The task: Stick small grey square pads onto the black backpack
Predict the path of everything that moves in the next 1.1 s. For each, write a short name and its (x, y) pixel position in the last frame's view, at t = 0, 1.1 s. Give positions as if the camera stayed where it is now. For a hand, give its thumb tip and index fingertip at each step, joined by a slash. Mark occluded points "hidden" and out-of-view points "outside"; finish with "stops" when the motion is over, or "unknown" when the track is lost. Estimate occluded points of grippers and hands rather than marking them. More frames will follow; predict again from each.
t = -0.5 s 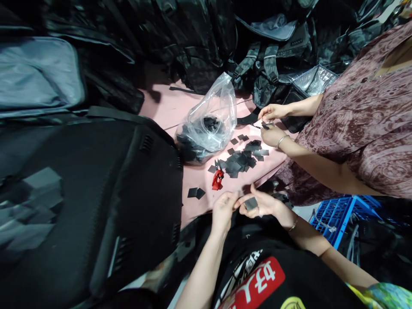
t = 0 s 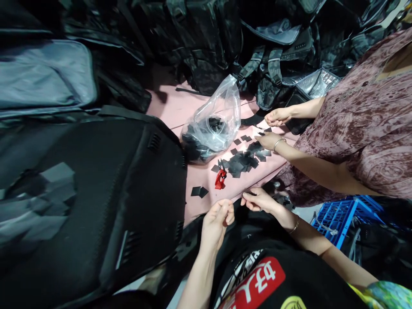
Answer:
small stack of grey square pads: (248, 197) (236, 184)
left hand: (228, 204)/(230, 205) (230, 179)/(228, 183)
right hand: (242, 193)/(244, 203) (231, 187)/(234, 191)

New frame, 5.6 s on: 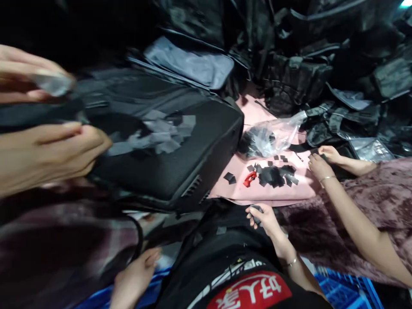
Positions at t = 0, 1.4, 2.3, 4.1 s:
small stack of grey square pads: (257, 215) (272, 217) (281, 223) (282, 222)
left hand: (160, 250)/(163, 254) (269, 211)/(268, 212) unknown
right hand: (249, 208)/(246, 210) (276, 200)/(263, 214) (280, 207)/(274, 213) (279, 208)/(274, 216)

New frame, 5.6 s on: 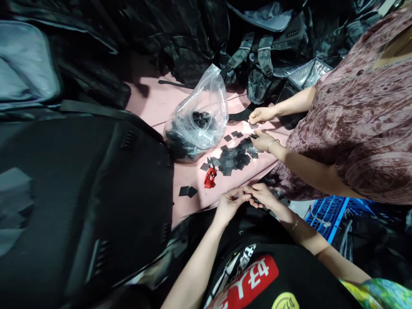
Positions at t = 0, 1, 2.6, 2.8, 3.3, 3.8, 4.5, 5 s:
small stack of grey square pads: (254, 199) (249, 208) (257, 198) (248, 201) (248, 204) (259, 202) (247, 202) (252, 198)
left hand: (248, 195)/(247, 192) (243, 203)/(240, 201) (238, 182)/(240, 184) (243, 197)/(242, 197) (237, 197)/(236, 203) (230, 195)/(231, 200) (237, 206)/(237, 207) (229, 202)/(228, 209)
right hand: (244, 187)/(247, 198) (238, 197)/(235, 200) (248, 186)/(253, 194) (239, 188)/(244, 199) (239, 199)/(237, 203) (252, 198)/(258, 202) (239, 204)/(240, 208) (244, 198)/(246, 204)

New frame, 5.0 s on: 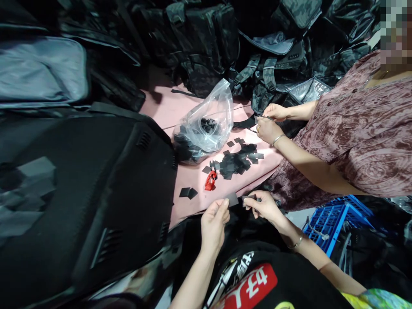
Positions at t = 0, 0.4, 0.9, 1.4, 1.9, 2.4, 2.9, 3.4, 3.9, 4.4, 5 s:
small stack of grey square pads: (251, 200) (258, 203) (249, 210) (247, 210) (242, 172) (237, 201) (228, 215) (227, 211) (224, 217) (226, 223) (225, 226)
right hand: (244, 200)/(245, 206) (249, 192)/(247, 197) (238, 200)/(238, 213) (234, 200)/(234, 202) (239, 161)/(241, 168) (230, 192)/(230, 197) (226, 205)/(216, 209) (223, 208)/(223, 216) (219, 215)/(225, 223) (222, 223)/(226, 229) (219, 228)/(229, 232)

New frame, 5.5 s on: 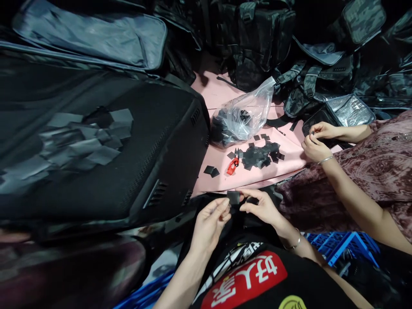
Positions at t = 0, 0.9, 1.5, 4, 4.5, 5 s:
small stack of grey square pads: (251, 201) (244, 203) (243, 203) (233, 206) (227, 216) (216, 220)
left hand: (231, 202)/(231, 204) (240, 207)/(238, 212) (238, 209)/(237, 210) unknown
right hand: (238, 207)/(235, 192) (242, 199)/(239, 201) (240, 196)/(246, 207) (232, 207)/(245, 214) (224, 215)/(235, 218) (211, 218)/(218, 217)

